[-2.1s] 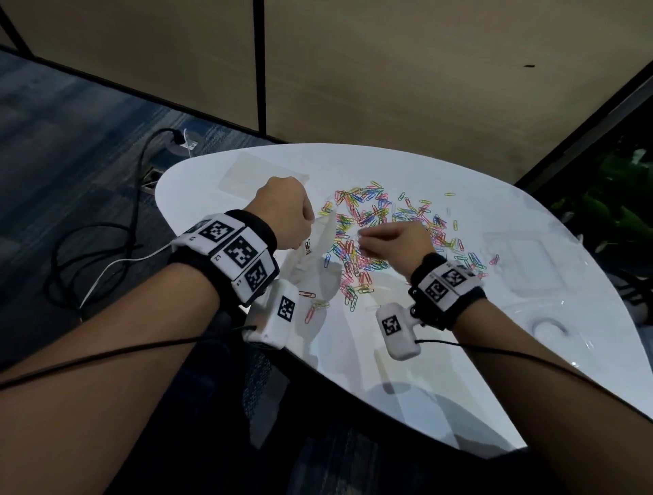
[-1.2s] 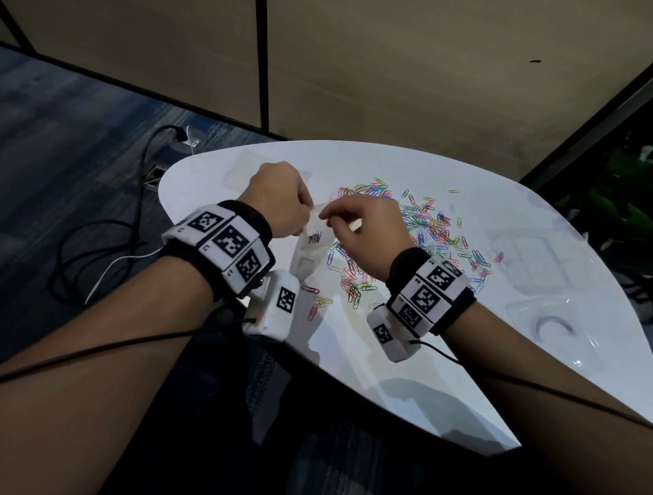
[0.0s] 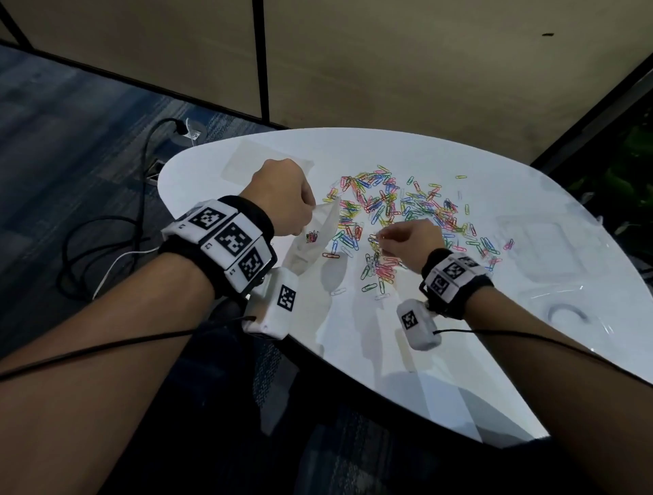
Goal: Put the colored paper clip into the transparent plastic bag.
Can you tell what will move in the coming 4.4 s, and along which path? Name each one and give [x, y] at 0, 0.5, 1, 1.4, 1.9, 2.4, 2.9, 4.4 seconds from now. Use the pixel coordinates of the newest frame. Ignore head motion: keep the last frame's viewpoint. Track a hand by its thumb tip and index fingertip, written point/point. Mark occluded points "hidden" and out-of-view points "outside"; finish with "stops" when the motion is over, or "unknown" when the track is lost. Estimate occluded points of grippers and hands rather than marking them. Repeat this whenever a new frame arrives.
transparent plastic bag: [312, 239] [305, 257] [315, 237] [315, 238] [318, 239] [332, 242] [331, 263] [333, 244]
left hand: [299, 204]/[310, 214] [310, 212]/[324, 221] [300, 204]/[312, 209] [302, 205]/[312, 210] [309, 210]/[318, 215] [324, 216]/[335, 222] [333, 224]/[347, 228] [323, 213]/[334, 217]
right hand: [381, 241]/[378, 235] [325, 232]/[321, 228] [361, 223]/[338, 228] [379, 303]/[349, 270] [392, 257]/[385, 260] [368, 213]/[362, 209] [351, 237]/[337, 237] [397, 242]/[396, 247]

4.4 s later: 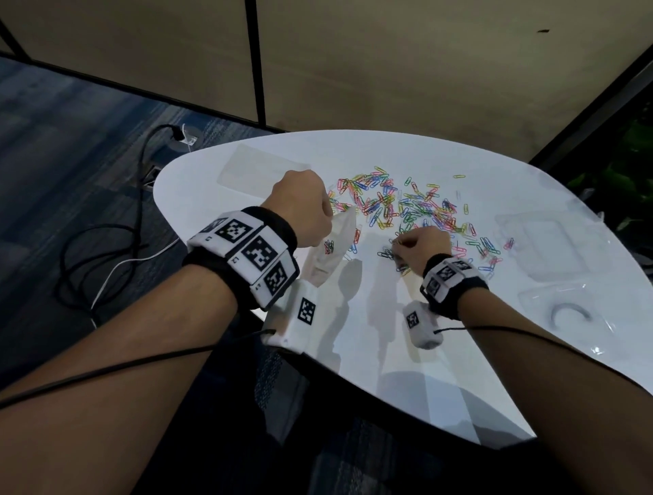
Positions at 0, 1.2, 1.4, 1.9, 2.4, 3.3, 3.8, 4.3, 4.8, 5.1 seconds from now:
transparent plastic bag: [330, 249] [348, 272] [349, 269] [336, 253] [338, 254] [331, 269] [308, 242] [319, 245] [340, 245] [358, 247]
pile of colored paper clips: [408, 212] [408, 212] [408, 212] [418, 210] [419, 215] [419, 215] [419, 215] [410, 214] [430, 210] [430, 210]
small bunch of colored paper clips: hidden hidden hidden hidden hidden hidden hidden hidden [425, 251] [384, 220]
left hand: [319, 217]/[330, 221] [342, 227]/[359, 235] [341, 225]/[353, 228] [321, 216]/[328, 224] [330, 217]/[332, 229] [326, 220]/[334, 236] [293, 211]/[303, 217] [308, 215]/[312, 228] [332, 222]/[339, 230] [343, 228]/[349, 241]
right hand: [395, 244]/[394, 249] [365, 244]/[350, 252] [375, 240]/[351, 244] [398, 268]/[380, 247] [419, 243]/[418, 236] [342, 244]/[334, 241] [348, 303]/[341, 267] [407, 272]/[392, 244] [420, 248]/[422, 245] [389, 214]/[383, 211]

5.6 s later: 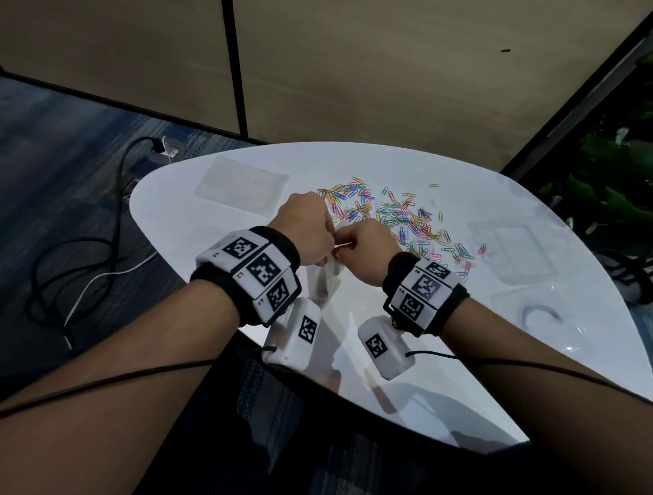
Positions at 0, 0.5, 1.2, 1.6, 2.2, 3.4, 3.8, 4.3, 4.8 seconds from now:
transparent plastic bag: [322, 279] [330, 258] [333, 260] [339, 260] [342, 263] [336, 263] [340, 259] [330, 275] [326, 257]
small bunch of colored paper clips: hidden hidden hidden hidden hidden [427, 260] [371, 223] hidden hidden
left hand: [319, 237]/[331, 249] [312, 234]/[323, 238] [317, 238]/[326, 246] [324, 239]/[331, 247] [327, 234]/[336, 242] [324, 236]/[333, 238] [324, 231]/[334, 242] [324, 237]/[334, 245] [311, 227]/[324, 223]
right hand: [343, 249]/[328, 250] [364, 224]/[344, 217] [408, 277]/[404, 282] [406, 227]/[407, 217] [393, 241]/[383, 228] [433, 260]/[433, 263] [376, 226]/[369, 225] [345, 248]/[329, 244] [351, 330]/[336, 295]

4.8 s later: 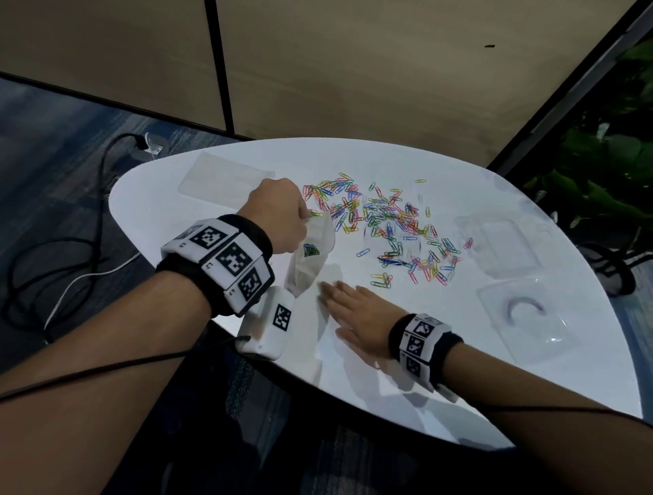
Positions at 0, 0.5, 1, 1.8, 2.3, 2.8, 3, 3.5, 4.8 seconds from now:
transparent plastic bag: [310, 253] [312, 254] [317, 256] [329, 263] [325, 261] [324, 262] [325, 262] [321, 277] [316, 260]
pile of colored paper clips: [386, 223] [378, 215] [376, 215] [376, 215] [380, 212] [372, 203] stops
left hand: [295, 223]/[308, 219] [297, 225]/[309, 222] [306, 227]/[316, 227] [304, 239]/[316, 248] [310, 239]/[324, 241] [314, 234]/[323, 238] [316, 238]/[324, 235] [321, 240]/[336, 242] [301, 227]/[313, 233]
right hand: [339, 327]/[323, 292] [396, 274]/[389, 260] [400, 242]/[402, 239] [410, 284]/[430, 246] [386, 256]/[406, 239] [407, 244]/[404, 249] [408, 241]/[409, 239] [341, 256]/[325, 241] [388, 234]/[385, 234]

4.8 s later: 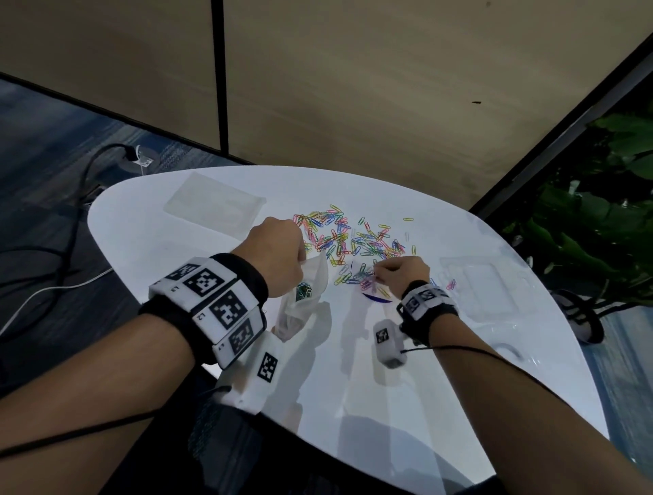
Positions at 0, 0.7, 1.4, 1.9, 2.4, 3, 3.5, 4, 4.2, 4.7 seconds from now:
small bunch of colored paper clips: hidden hidden hidden [397, 283] [326, 270] hidden hidden hidden hidden hidden
small bunch of colored paper clips: hidden hidden hidden hidden hidden hidden hidden [387, 285] [376, 264] hidden
left hand: [289, 261]/[301, 268] [309, 268]/[322, 266] [302, 260]/[312, 266] [303, 265]/[314, 270] [306, 263]/[318, 268] [298, 265]/[310, 273] [301, 266]/[312, 268] [304, 264]/[313, 266] [303, 263]/[313, 267] [311, 263]/[322, 262]
right hand: [375, 270]/[371, 270] [333, 281]/[319, 269] [415, 277]/[425, 273] [409, 283]/[401, 286] [333, 267]/[324, 266] [396, 274]/[403, 265] [364, 284]/[366, 269] [384, 284]/[386, 281] [377, 253]/[373, 254] [318, 276]/[312, 274]

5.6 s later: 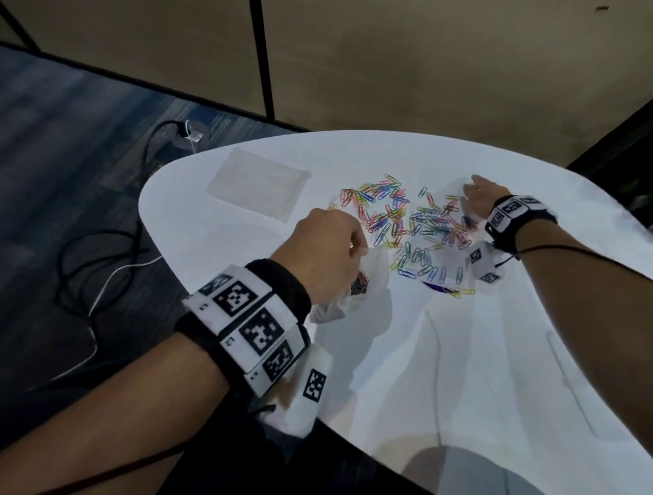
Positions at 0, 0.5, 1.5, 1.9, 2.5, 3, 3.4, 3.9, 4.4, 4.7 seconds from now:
transparent plastic bag: [356, 286] [362, 290] [360, 314] [362, 286] [336, 288] [339, 290] [345, 294] [337, 305] [341, 303] [330, 305]
pile of colored paper clips: [406, 225] [406, 225] [406, 225] [406, 225] [385, 227] [371, 260] stops
small bunch of colored paper clips: hidden hidden hidden hidden hidden [430, 255] [372, 263] hidden hidden hidden
left hand: [358, 243]/[363, 251] [366, 249]/[374, 259] [378, 258]/[384, 265] [358, 243]/[364, 251] [331, 248]/[337, 254] [338, 246]/[341, 253] [346, 252]/[352, 258] [342, 258]/[352, 259] [330, 272]/[339, 274] [324, 263]/[328, 270]
right hand: [468, 190]/[476, 177] [463, 235]/[456, 238] [384, 283]/[381, 273] [446, 233]/[420, 226] [427, 247]/[427, 224] [428, 254]/[427, 247] [377, 264]/[377, 246] [364, 257]/[357, 262] [438, 420]/[459, 402] [435, 320]/[458, 311]

